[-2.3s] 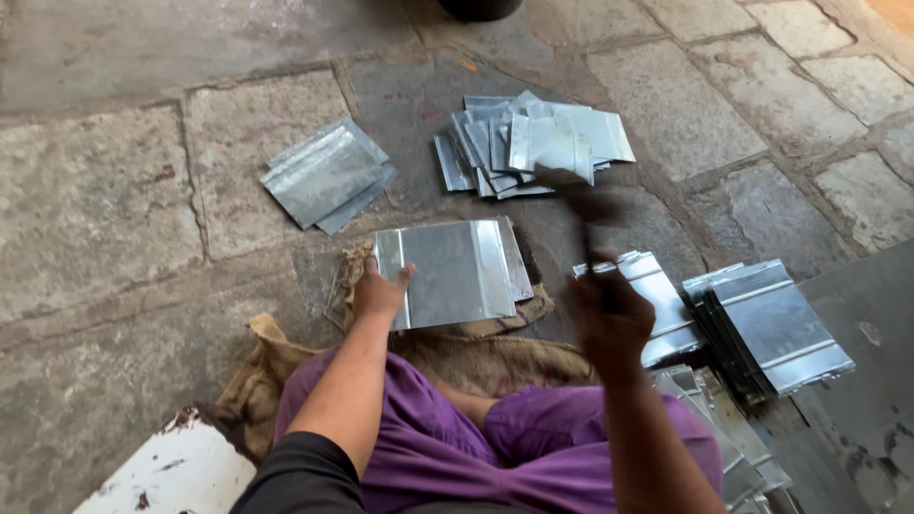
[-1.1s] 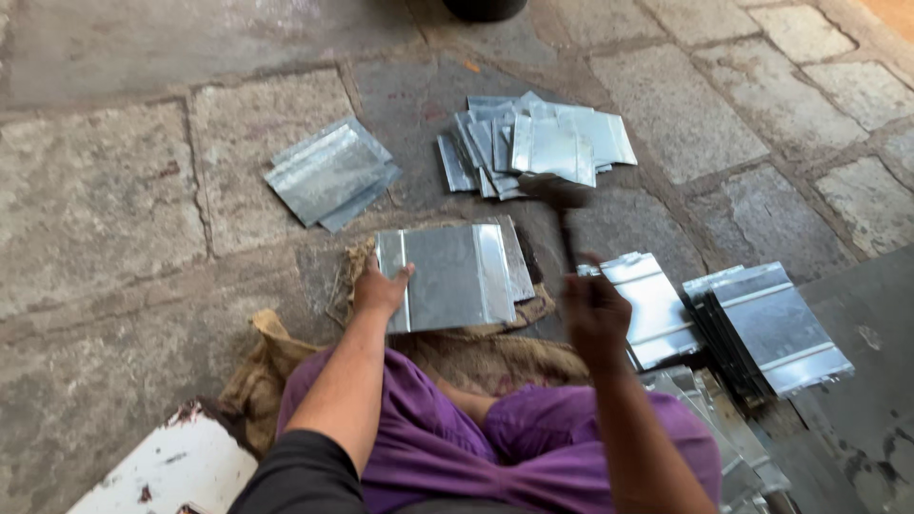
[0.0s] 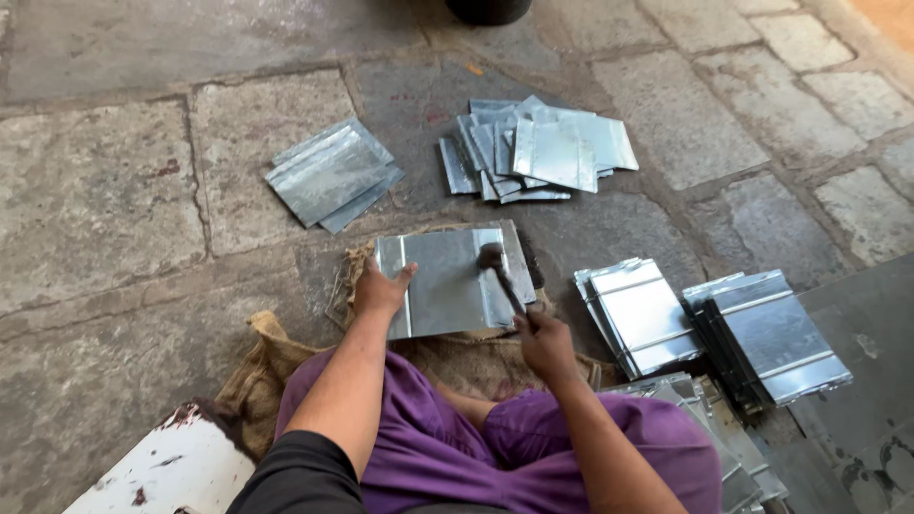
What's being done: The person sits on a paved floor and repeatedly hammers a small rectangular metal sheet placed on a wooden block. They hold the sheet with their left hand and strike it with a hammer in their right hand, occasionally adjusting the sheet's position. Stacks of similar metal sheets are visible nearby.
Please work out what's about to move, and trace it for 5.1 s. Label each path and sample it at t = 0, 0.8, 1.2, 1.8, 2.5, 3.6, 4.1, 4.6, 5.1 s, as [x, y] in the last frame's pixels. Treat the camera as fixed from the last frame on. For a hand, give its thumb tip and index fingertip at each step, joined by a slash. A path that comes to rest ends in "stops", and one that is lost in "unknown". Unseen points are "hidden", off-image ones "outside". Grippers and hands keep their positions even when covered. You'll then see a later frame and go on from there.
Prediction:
ball-peen hammer: [504, 281] [541, 232] [564, 273] [601, 271] [537, 273] [500, 256] [499, 268] [503, 280] [608, 225]
left hand: [417, 268]/[372, 262] [413, 267]/[371, 260] [418, 269]/[372, 262] [417, 270]/[378, 268] [417, 270]/[384, 268] [403, 266]/[374, 268] [398, 262]/[374, 263] stops
right hand: [533, 308]/[531, 304] [549, 281]/[554, 278] [545, 309]/[542, 300] [565, 298]/[551, 295] [530, 300]/[523, 312] [512, 284]/[516, 288] [516, 299]/[518, 301] [521, 321]/[520, 320] [598, 286]/[601, 266]

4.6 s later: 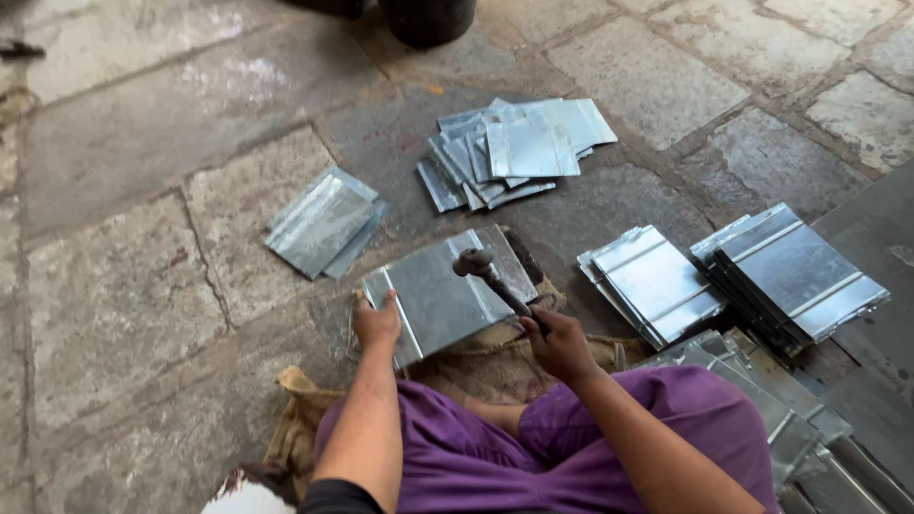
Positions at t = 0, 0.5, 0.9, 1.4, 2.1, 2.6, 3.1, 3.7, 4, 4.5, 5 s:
ball-peen hammer: [497, 286] [573, 206] [522, 252] [524, 265] [530, 278] [542, 293] [539, 289] [569, 272] [568, 268] [592, 257] [564, 279]
ridged rectangular metal sheet: [434, 298] [443, 305] [442, 307] [437, 308] [431, 298] [418, 287] [402, 275] [420, 272] [433, 271] [454, 277] [465, 277]
left hand: [393, 291]/[378, 299] [395, 289]/[382, 296] [392, 291]/[377, 299] [382, 292]/[373, 301] [368, 290]/[369, 301] [353, 289]/[357, 297] [353, 258]/[346, 256] [369, 315]/[350, 311] [394, 327]/[388, 322] [401, 281]/[400, 290] [428, 322]/[418, 339]
right hand: [524, 321]/[525, 319] [579, 268]/[579, 248] [543, 284]/[547, 272] [543, 302]/[548, 293] [544, 314]/[545, 306] [546, 316]/[549, 335] [542, 311]/[542, 332] [565, 300]/[556, 312] [564, 298]/[557, 313] [582, 308]/[576, 302] [564, 314]/[564, 302]

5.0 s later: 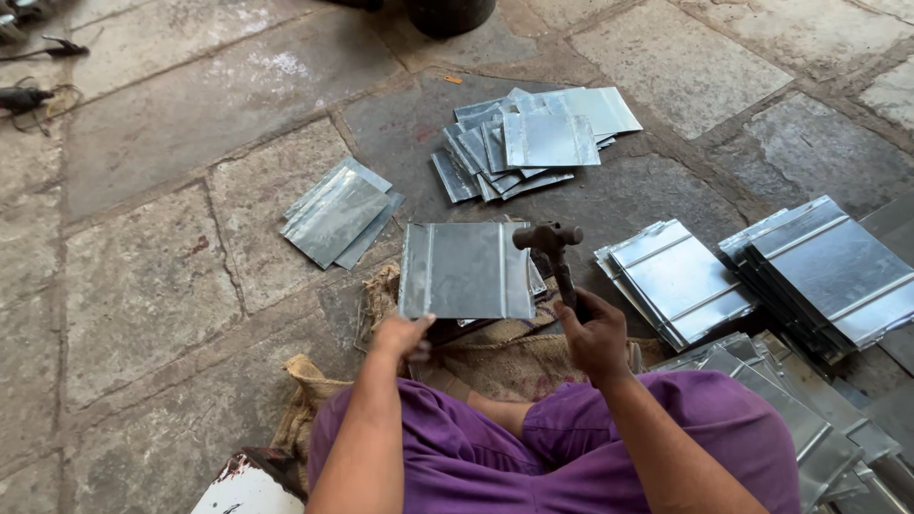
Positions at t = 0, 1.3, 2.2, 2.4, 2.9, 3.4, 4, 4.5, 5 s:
ball-peen hammer: [560, 271] [654, 253] [565, 201] [776, 82] [595, 181] [525, 270] [550, 276] [833, 226] [559, 234]
ridged rectangular metal sheet: [466, 270] [431, 279] stops
left hand: [428, 314]/[419, 331] [398, 274]/[357, 274] [393, 273]/[354, 266] [395, 274]/[355, 269] [390, 270]/[353, 261] [387, 272]/[357, 270] [384, 274]/[359, 275] [382, 271]/[368, 286] [379, 268]/[361, 285]
right hand: [559, 307]/[560, 294] [578, 265]/[579, 251] [563, 235]/[568, 248] [687, 160]/[680, 177] [593, 222]/[593, 232] [543, 289]/[542, 290] [554, 289]/[554, 281] [719, 253]/[724, 215] [572, 270]/[580, 263]

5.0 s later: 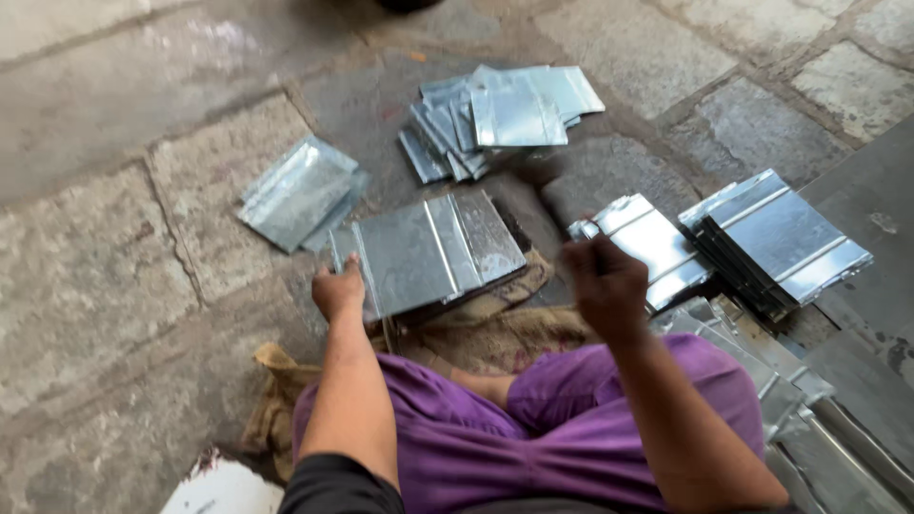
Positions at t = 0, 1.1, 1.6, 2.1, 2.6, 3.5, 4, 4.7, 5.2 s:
ball-peen hammer: [551, 211] [515, 283] [532, 277] [535, 274] [578, 246] [566, 217] [523, 234] [585, 233] [585, 226]
left hand: [353, 251]/[332, 269] [358, 254]/[326, 268] [359, 250]/[323, 261] [361, 255]/[332, 267] [360, 254]/[327, 268] [363, 253]/[334, 263] [364, 256]/[327, 266] stops
right hand: [566, 245]/[571, 240] [528, 310]/[534, 306] [531, 306]/[539, 300] [528, 297]/[527, 279] [557, 278]/[560, 260] [556, 257]/[559, 253] [524, 273]/[529, 249] [555, 268]/[563, 243] [558, 262]/[561, 242]

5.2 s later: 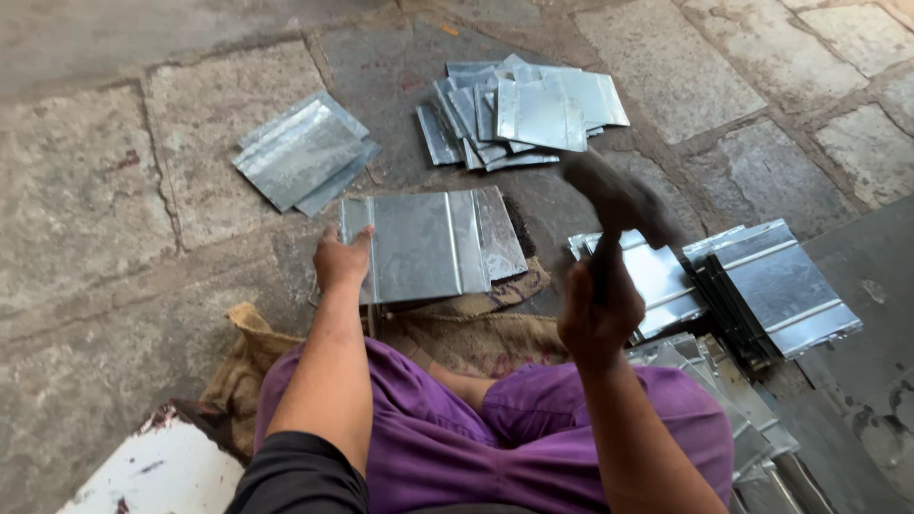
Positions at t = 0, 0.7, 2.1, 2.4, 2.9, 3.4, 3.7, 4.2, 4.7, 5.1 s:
ball-peen hammer: [610, 240] [547, 261] [565, 222] [499, 255] [537, 256] [567, 246] [539, 214] [523, 218] [517, 228] [501, 226]
right hand: [574, 270]/[581, 251] [527, 282]/[532, 268] [558, 263]/[561, 249] [514, 275]/[517, 261] [530, 275]/[527, 258] [543, 270]/[548, 250] [545, 251]/[547, 246] [525, 250]/[531, 242] [519, 252]/[525, 239] [511, 248]/[514, 236]

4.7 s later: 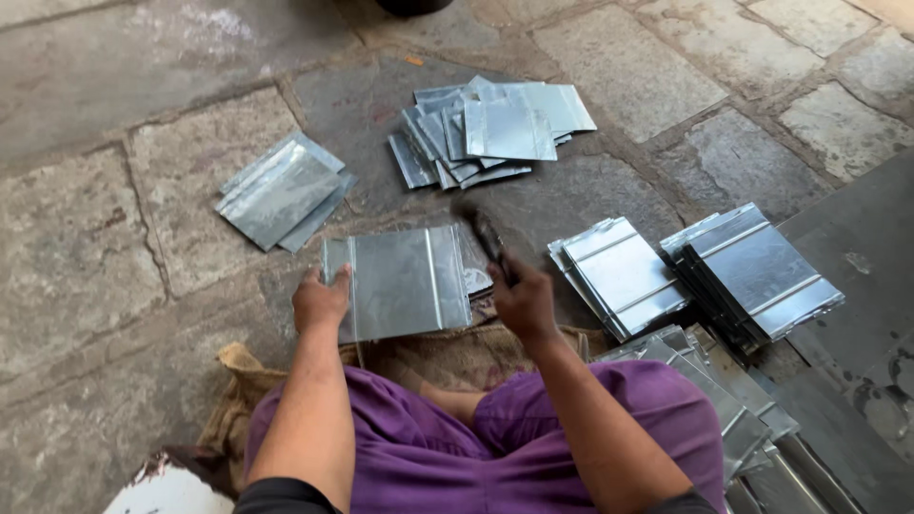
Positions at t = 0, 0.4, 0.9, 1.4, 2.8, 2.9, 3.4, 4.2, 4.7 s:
ball-peen hammer: [490, 240] [476, 239] [490, 245] [543, 224] [512, 260] [483, 273] [489, 268] [547, 237] [565, 235]
ridged rectangular metal sheet: [394, 284] [394, 280] [385, 287] [409, 246] [382, 250] [379, 248] [389, 258] stops
left hand: [350, 262]/[319, 263] [348, 263]/[314, 265] [332, 271]/[323, 285] [338, 262]/[350, 254] [349, 254]/[300, 259] [348, 254]/[300, 259] [354, 259]/[313, 262] [356, 260]/[321, 264] [357, 259]/[308, 261]
right hand: [494, 262]/[499, 249] [489, 260]/[491, 247] [496, 266]/[499, 266] [533, 249]/[527, 257] [506, 286]/[508, 268] [497, 289]/[500, 277] [495, 291]/[496, 284] [534, 274]/[537, 260] [550, 273]/[556, 248]

